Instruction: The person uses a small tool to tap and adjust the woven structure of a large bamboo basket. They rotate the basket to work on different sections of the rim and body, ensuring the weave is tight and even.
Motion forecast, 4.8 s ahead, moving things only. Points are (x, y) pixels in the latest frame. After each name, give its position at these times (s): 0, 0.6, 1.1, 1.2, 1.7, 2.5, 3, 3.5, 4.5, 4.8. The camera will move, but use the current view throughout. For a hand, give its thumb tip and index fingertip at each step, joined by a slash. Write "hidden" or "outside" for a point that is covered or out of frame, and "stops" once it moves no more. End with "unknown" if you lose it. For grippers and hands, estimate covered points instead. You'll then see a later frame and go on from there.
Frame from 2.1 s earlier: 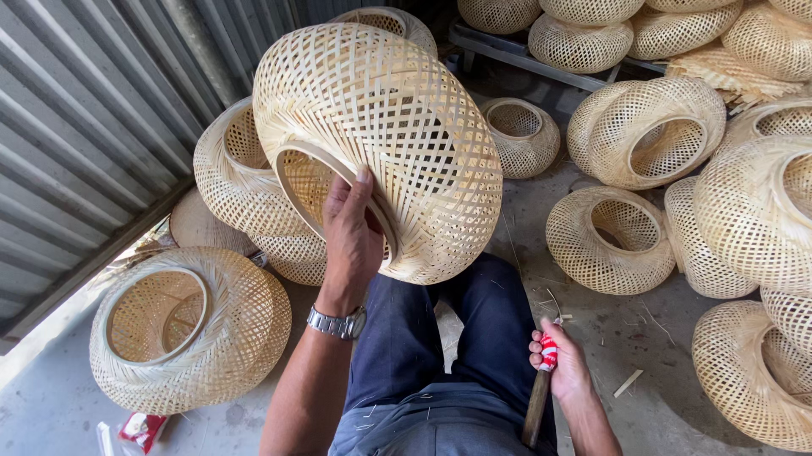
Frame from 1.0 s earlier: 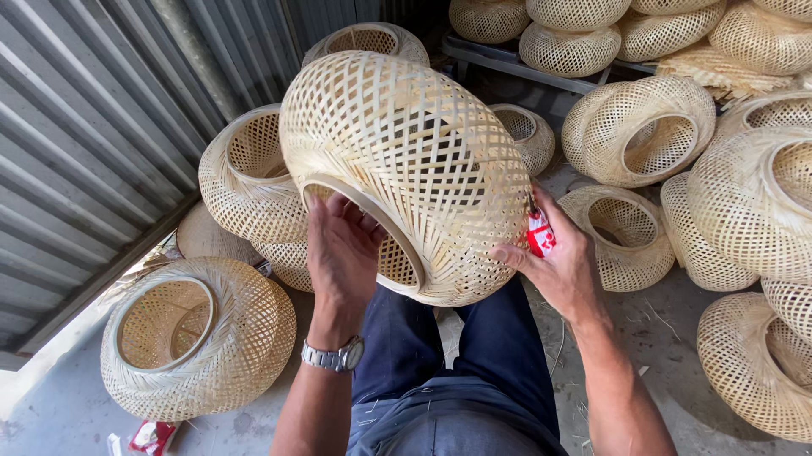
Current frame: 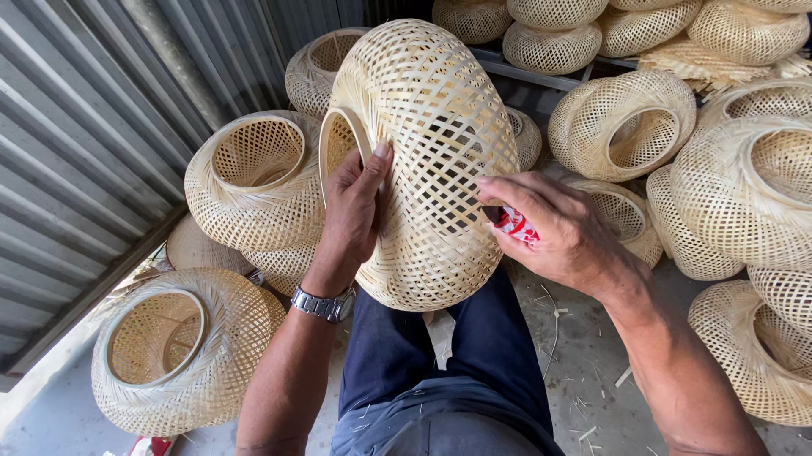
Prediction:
large woven bamboo basket: (421, 165) (417, 168) (406, 173) (409, 176) (419, 174) (401, 183) (426, 197) (399, 175) (399, 195) (398, 199)
knife with red-and-white wrap and wooden handle: (518, 227) (523, 234) (529, 217) (522, 212) (533, 217) (522, 213) (563, 193) (578, 224) (535, 215) (536, 228)
left hand: (378, 148)/(396, 149) (392, 158)/(401, 169) (400, 213)/(402, 204) (409, 223)/(409, 211) (411, 199)/(404, 179) (423, 212)/(404, 185) (348, 214)/(381, 200) (413, 199)/(411, 188) (430, 234)/(424, 210) (452, 221)/(443, 213)
right hand: (491, 231)/(485, 187) (495, 234)/(498, 185) (488, 214)/(514, 173) (478, 222)/(514, 165) (491, 216)/(522, 168) (480, 210)/(503, 164) (525, 218)/(537, 162) (542, 229)/(547, 196) (487, 229)/(525, 161) (489, 240)/(532, 173)

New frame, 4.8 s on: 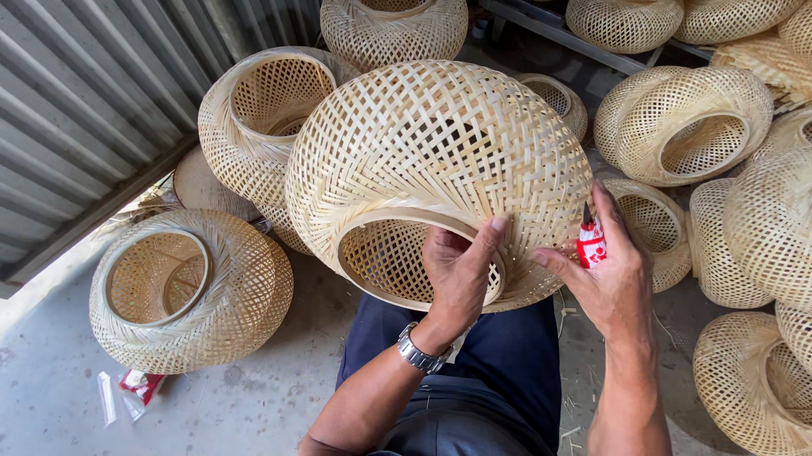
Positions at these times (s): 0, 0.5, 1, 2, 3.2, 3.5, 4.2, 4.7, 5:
large woven bamboo basket: (438, 185) (447, 189) (460, 186) (462, 189) (468, 203) (472, 199) (468, 166) (481, 187) (519, 161)
knife with red-and-white wrap and wooden handle: (591, 250) (598, 261) (618, 242) (553, 230) (578, 235) (596, 249) (627, 225) (597, 298) (605, 331)
left hand: (497, 223)/(487, 210) (485, 225)/(482, 209) (490, 202)/(496, 205) (490, 212)/(498, 208) (508, 234)/(518, 233) (518, 232)/(528, 227) (526, 268)/(506, 263) (527, 283)/(508, 266) (455, 187)/(463, 212)
right hand: (533, 251)/(600, 184) (541, 263)/(605, 200) (598, 241)/(615, 204) (532, 248)/(561, 169) (561, 253)/(564, 165) (585, 255)/(587, 176) (589, 235)/(611, 167) (567, 282)/(599, 236) (610, 286)/(606, 264)

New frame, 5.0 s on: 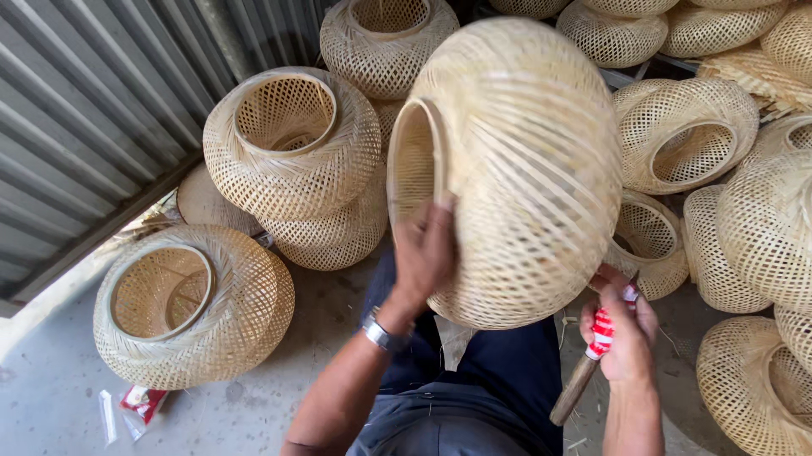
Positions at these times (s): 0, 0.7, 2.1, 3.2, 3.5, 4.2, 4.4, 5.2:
large woven bamboo basket: (505, 174) (486, 177) (450, 218) (414, 185) (417, 193) (455, 206) (426, 191) (430, 197)
knife with red-and-white wrap and wooden handle: (601, 336) (564, 351) (588, 288) (614, 273) (589, 216) (609, 257) (578, 337) (569, 248)
left hand: (446, 201)/(455, 225) (323, 208)/(358, 198) (373, 256)/(392, 239) (475, 230)/(479, 215) (501, 260)/(501, 254) (438, 198)/(450, 195) (448, 201)/(456, 196) (441, 240)/(449, 226)
right hand: (603, 291)/(598, 270) (619, 274)/(585, 241) (563, 279)/(562, 245) (575, 263)/(594, 225) (532, 233)/(588, 149) (564, 267)/(602, 206) (577, 290)/(576, 264) (520, 244)/(547, 197)

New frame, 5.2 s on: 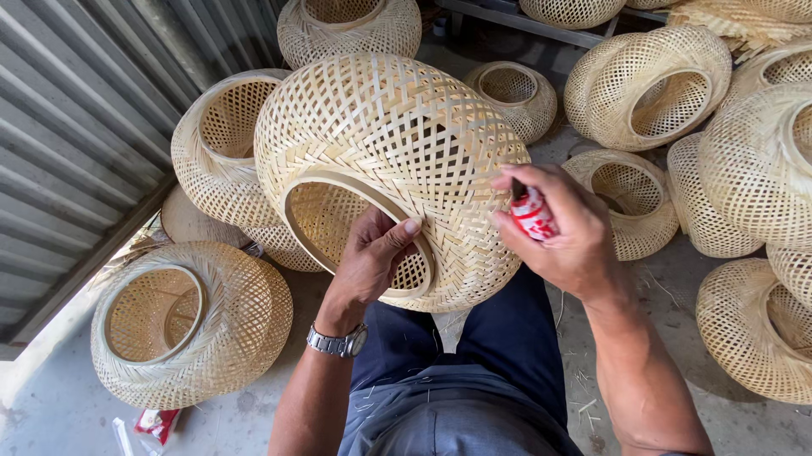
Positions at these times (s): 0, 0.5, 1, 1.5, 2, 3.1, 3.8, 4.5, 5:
large woven bamboo basket: (393, 181) (396, 180) (374, 202) (390, 172) (402, 184) (355, 174) (357, 177) (394, 189) (397, 191)
knife with red-and-white wrap and wooden handle: (534, 217) (517, 210) (550, 225) (530, 225) (521, 234) (488, 204) (506, 206) (496, 194) (479, 207)
left hand: (412, 223)/(421, 209) (408, 220)/(417, 205) (382, 180)/(382, 173) (387, 167)/(392, 143) (392, 174)/(387, 144) (365, 178)/(370, 170) (341, 182)/(355, 163) (353, 179)/(373, 171) (367, 176)/(390, 169)
right hand: (488, 218)/(505, 168) (485, 208)/(498, 169) (527, 224)/(527, 190) (524, 235)/(518, 215) (509, 242)/(516, 198) (472, 217)/(485, 144) (464, 214)/(489, 136) (461, 235)/(436, 131) (460, 245)/(424, 161)

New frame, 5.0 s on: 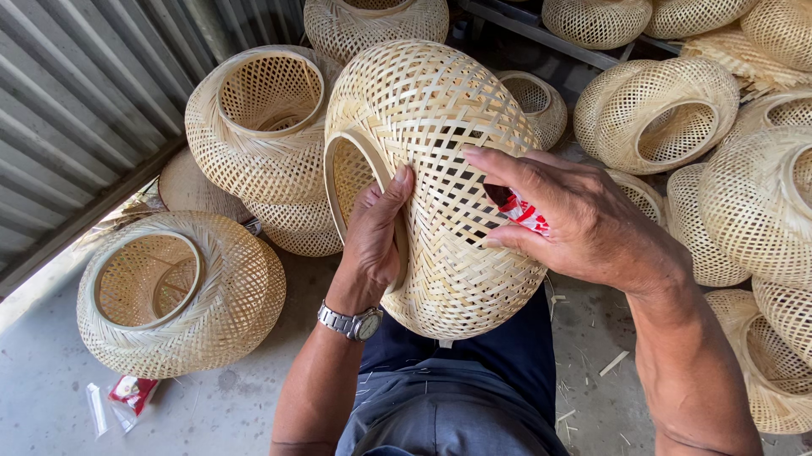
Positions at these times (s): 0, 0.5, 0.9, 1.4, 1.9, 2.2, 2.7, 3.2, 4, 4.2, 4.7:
large woven bamboo basket: (435, 189) (444, 192) (452, 192) (432, 171) (432, 171) (432, 172) (421, 161) (420, 162) (414, 162) stops
knife with red-and-white wrap and wooden handle: (524, 213) (582, 166) (591, 169) (608, 199) (562, 202) (723, 322) (523, 215) (515, 199) (507, 185) (509, 186) (519, 212)
left hand: (402, 171)/(423, 167) (377, 174)/(412, 178) (393, 152)/(401, 158) (379, 145)/(390, 147) (386, 157)/(399, 158) (388, 158)/(401, 159) (394, 160)/(399, 155) (402, 166)/(408, 164) stops
right hand: (494, 249)/(480, 161) (528, 199)/(561, 105) (538, 193)/(567, 108) (575, 200)/(596, 161) (544, 219)/(556, 147) (543, 218)/(538, 163) (511, 227)/(519, 160) (507, 212)/(522, 146) (496, 197)/(515, 138) (498, 199)/(521, 138) (495, 201)/(502, 149)

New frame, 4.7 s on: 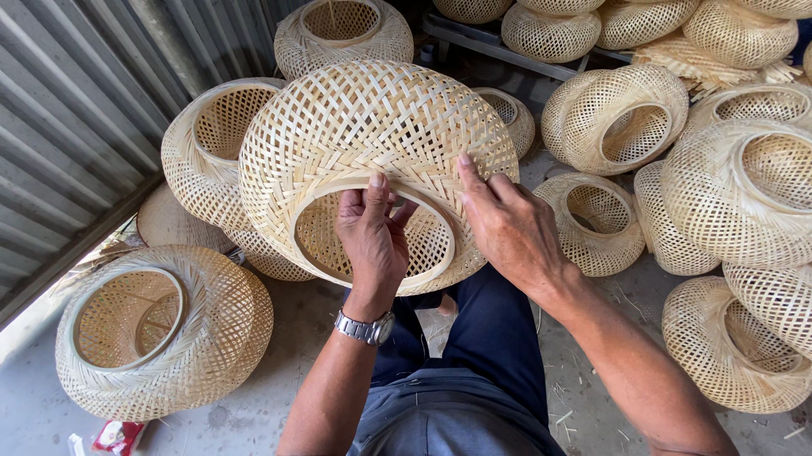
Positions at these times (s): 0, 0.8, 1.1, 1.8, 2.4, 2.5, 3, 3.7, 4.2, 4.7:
large woven bamboo basket: (379, 177) (384, 180) (382, 178) (387, 178) (400, 186) (399, 184) (396, 184) (407, 191) (405, 188) (397, 188)
knife with red-and-white wrap and wooden handle: (485, 214) (505, 255) (505, 191) (476, 193) (586, 166) (578, 165) (501, 204) (518, 208) (532, 155) (504, 228)
left hand: (376, 180)/(379, 177) (376, 176)/(382, 176) (362, 171)/(370, 173) (382, 177)/(386, 176) (355, 166)/(365, 166) (356, 164)/(368, 167) (357, 169)/(371, 160) (363, 174)/(381, 166) (383, 185)/(400, 171) (401, 194)/(400, 169)
right hand: (464, 206)/(464, 156) (449, 241)/(417, 221) (495, 198)/(482, 152) (472, 209)/(445, 177) (546, 164)/(560, 126) (536, 171)/(553, 128) (469, 202)/(478, 158) (471, 200)/(484, 149) (487, 165)/(514, 106) (474, 220)/(479, 174)

